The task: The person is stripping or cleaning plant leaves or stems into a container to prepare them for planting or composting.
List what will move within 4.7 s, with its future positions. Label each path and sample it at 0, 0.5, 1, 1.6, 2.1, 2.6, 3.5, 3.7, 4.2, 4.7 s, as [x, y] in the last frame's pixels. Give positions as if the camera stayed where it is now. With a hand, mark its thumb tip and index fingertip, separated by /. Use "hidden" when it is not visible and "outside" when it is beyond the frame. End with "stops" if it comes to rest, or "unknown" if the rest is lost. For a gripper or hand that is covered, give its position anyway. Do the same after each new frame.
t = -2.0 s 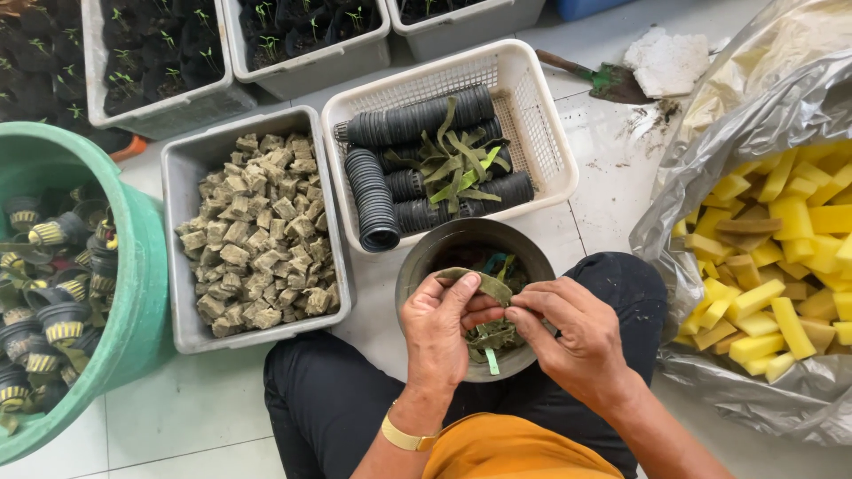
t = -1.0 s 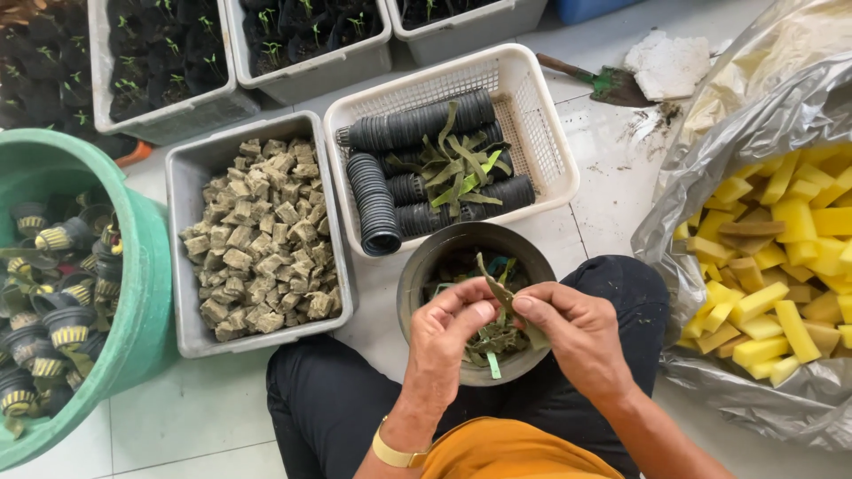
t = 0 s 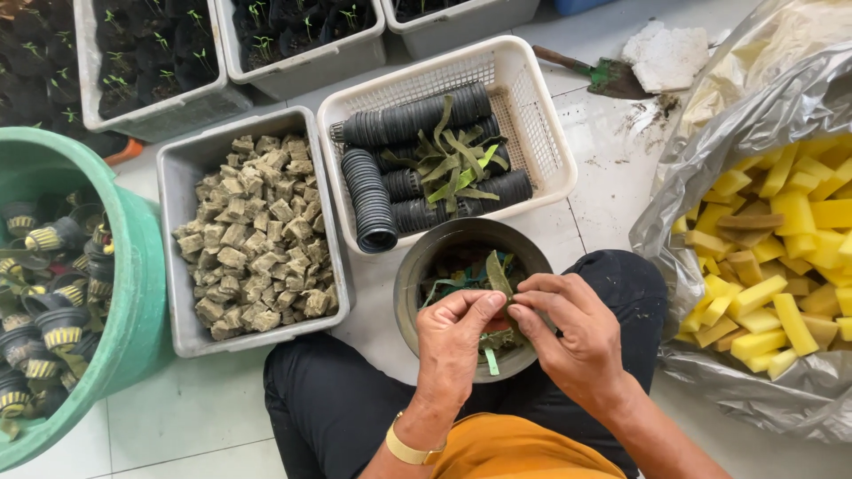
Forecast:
olive-green fabric strip: [501, 285] [494, 296] [518, 303] [524, 321] [519, 334] [522, 346] [531, 354] stops
left hand: [496, 295]/[503, 294] [481, 293]/[487, 291] [509, 312]/[512, 303] [517, 321]/[518, 301] [513, 331]/[515, 304] [511, 343]/[520, 318] [524, 337]/[529, 316] [524, 341]/[529, 330] [519, 330]/[525, 316] [520, 343]/[527, 334]
right hand: [519, 307]/[524, 297] [536, 299]/[537, 297] [538, 297]/[534, 301] [568, 277]/[571, 277] [572, 279]/[571, 279] [556, 293]/[558, 290] [529, 319]/[531, 305] [541, 302]/[545, 299] [537, 321]/[537, 289] [587, 272]/[584, 260]

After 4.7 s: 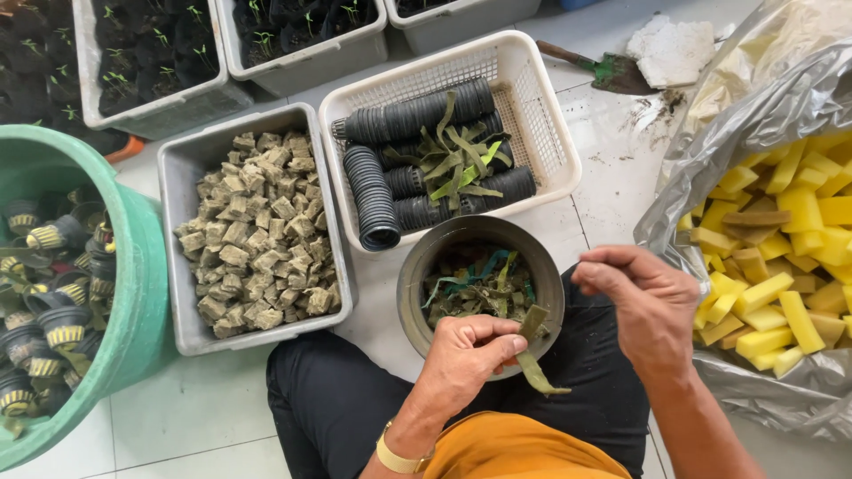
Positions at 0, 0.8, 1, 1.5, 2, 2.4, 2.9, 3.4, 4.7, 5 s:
olive-green fabric strip: [527, 354] [523, 292] [500, 277] [488, 291] [504, 291] [533, 292] [524, 312] [506, 330] [520, 318] [513, 322]
left hand: [520, 340]/[527, 330] [513, 322]/[525, 330] [509, 303]/[526, 299] [468, 283]/[474, 282] [494, 294]/[500, 294] [513, 322]/[507, 270] [499, 332]/[488, 271] [513, 333]/[510, 267] [512, 326]/[510, 313] [511, 323]/[519, 317]
right hand: [588, 269]/[585, 256] [564, 278]/[558, 269] [550, 295]/[548, 284] [530, 318]/[527, 309] [519, 316]/[520, 302] [525, 313]/[529, 299] [561, 293]/[561, 292] [526, 329]/[527, 319] [536, 314]/[528, 296] [530, 322]/[528, 298]

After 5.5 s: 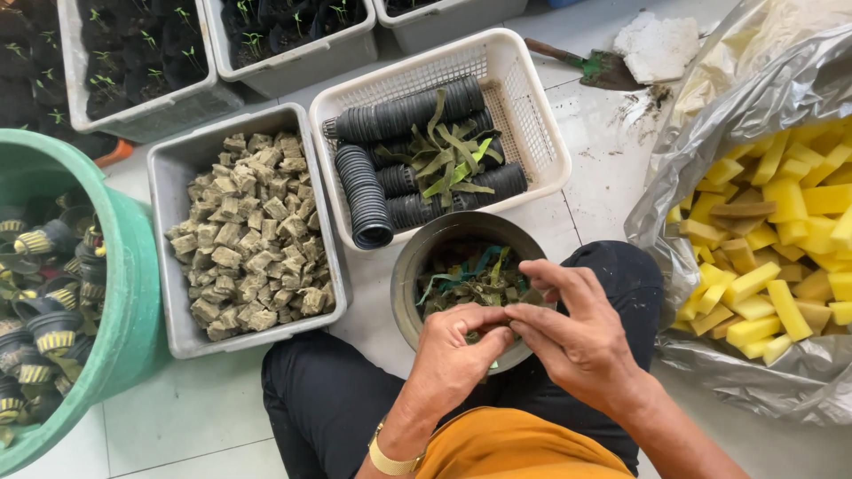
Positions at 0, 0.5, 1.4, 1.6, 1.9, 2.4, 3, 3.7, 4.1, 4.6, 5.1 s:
olive-green fabric strip: [506, 323] [511, 322] [522, 316] [519, 303] [500, 294] [426, 326] [438, 374] [527, 247] [456, 198] [415, 150] [420, 166]
left hand: [509, 334]/[513, 317] [503, 334]/[510, 317] [502, 324]/[506, 313] [498, 312]/[501, 297] [497, 290]/[500, 270] [465, 268]/[470, 241] [482, 261]/[483, 241] [501, 277]/[508, 263] [474, 216]/[486, 200] [412, 304]/[409, 293] [404, 351]/[401, 333]
right hand: [521, 323]/[517, 306] [527, 321]/[524, 298] [542, 294]/[539, 296] [568, 278]/[554, 289] [525, 270]/[515, 259] [510, 228]/[514, 196] [487, 242]/[490, 217] [565, 136]/[554, 105] [522, 110]/[513, 90] [495, 123]/[502, 87] [498, 276]/[494, 271]

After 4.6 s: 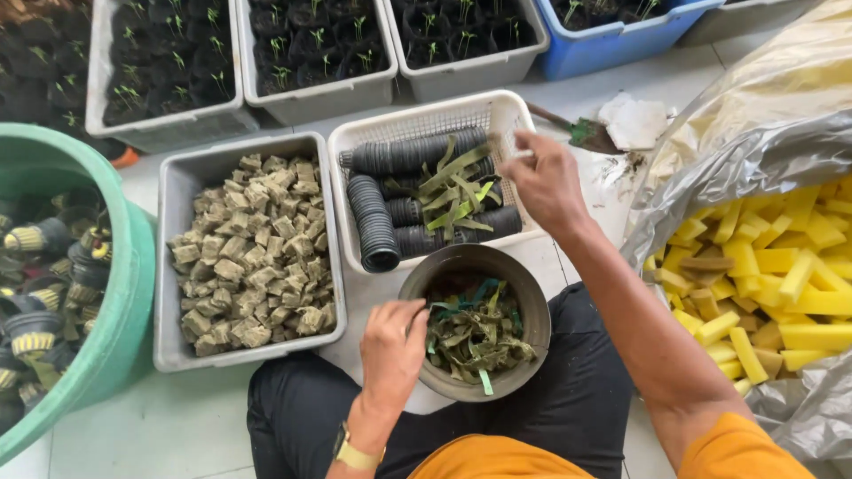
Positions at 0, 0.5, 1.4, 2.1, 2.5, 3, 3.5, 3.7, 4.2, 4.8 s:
teal fabric strip: [475, 293] [472, 302] [499, 275] [477, 230] [493, 237] [470, 233] [467, 237] [463, 232] [452, 223] [487, 227]
left hand: [423, 312]/[420, 302] [410, 359]/[408, 341] [490, 266]/[499, 267] [455, 232]/[472, 230] [464, 236]/[482, 234] [424, 221]/[450, 220] [455, 223]/[464, 219] [443, 219]/[456, 211] [429, 211]/[438, 200] [403, 217]/[414, 206]
right hand: [507, 161]/[514, 134] [491, 304]/[487, 300] [520, 275]/[507, 282] [554, 245]/[545, 254] [538, 238]/[539, 236] [509, 262]/[505, 228] [520, 307]/[523, 302] [542, 298]/[544, 280] [526, 263]/[516, 251] [570, 240]/[555, 236]

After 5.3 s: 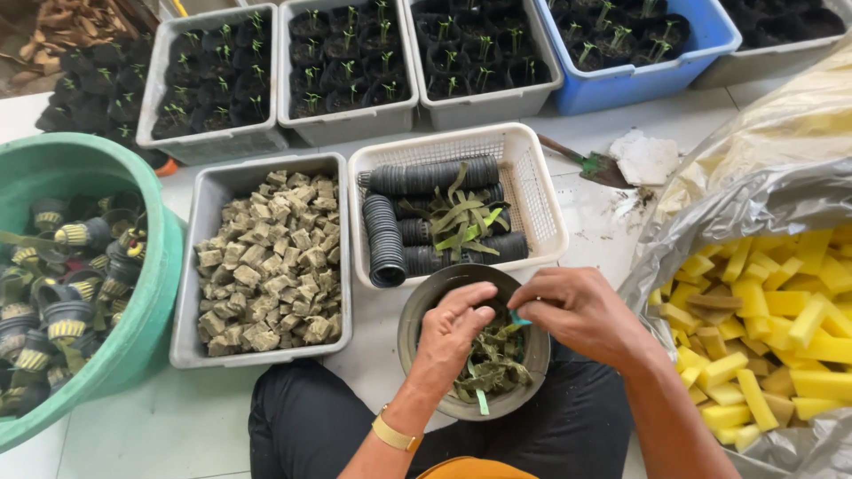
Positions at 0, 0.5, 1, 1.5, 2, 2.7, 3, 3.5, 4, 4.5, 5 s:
teal fabric strip: [516, 317] [480, 320] [471, 309] [484, 320] [496, 350] [507, 363] [512, 356] [519, 354] [532, 362] [521, 383] [521, 353]
left hand: [487, 312]/[490, 293] [477, 292]/[489, 292] [462, 287]/[476, 286] [470, 308]/[479, 306] [489, 354]/[492, 361] [497, 375]/[503, 374] [505, 370]/[510, 367] [516, 360]/[514, 338] [522, 364]/[517, 350] [513, 387]/[513, 394] [501, 369]/[505, 360]
right hand: [526, 309]/[515, 303] [522, 293]/[518, 268] [478, 305]/[480, 298] [491, 305]/[493, 301] [510, 350]/[506, 357] [528, 377]/[526, 361] [532, 375]/[533, 365] [537, 362]/[532, 354] [542, 365]/[535, 361] [535, 387]/[534, 395] [544, 362]/[536, 360]

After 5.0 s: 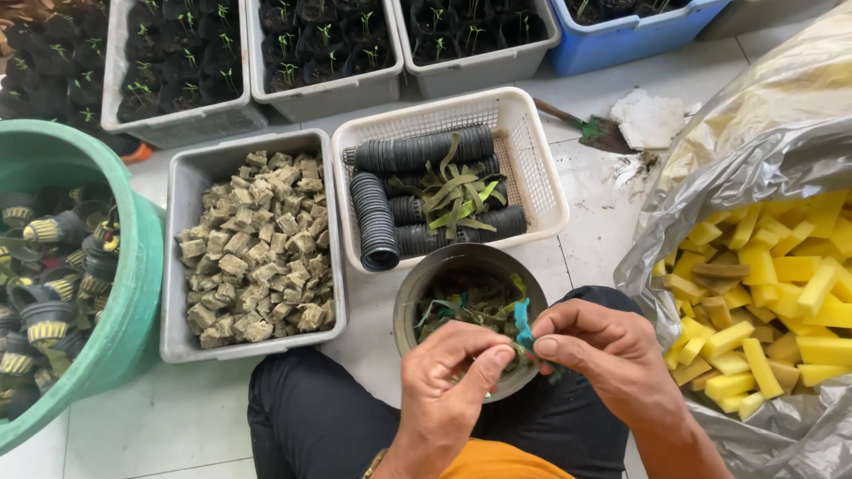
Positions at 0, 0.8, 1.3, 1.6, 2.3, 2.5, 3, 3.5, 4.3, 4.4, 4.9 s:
teal fabric strip: [524, 333] [519, 328] [525, 325] [520, 342] [511, 324] [535, 346] [553, 359] [534, 345] [568, 303] [542, 265] [489, 218]
left hand: [504, 352]/[508, 342] [515, 344]/[511, 314] [521, 349]/[522, 337] [513, 342]/[517, 344] [508, 332]/[516, 331] [508, 334]/[511, 321] [516, 341]/[519, 321] [519, 343]/[520, 330] [420, 367]/[418, 360] [415, 373]/[412, 364] [430, 406]/[421, 383]
right hand: [550, 340]/[541, 338] [537, 335]/[541, 324] [541, 343]/[541, 337] [539, 345]/[541, 335] [524, 336]/[528, 314] [537, 336]/[522, 330] [552, 340]/[529, 338] [554, 345]/[541, 348] [565, 301]/[561, 289] [550, 266]/[548, 253] [463, 328]/[449, 322]

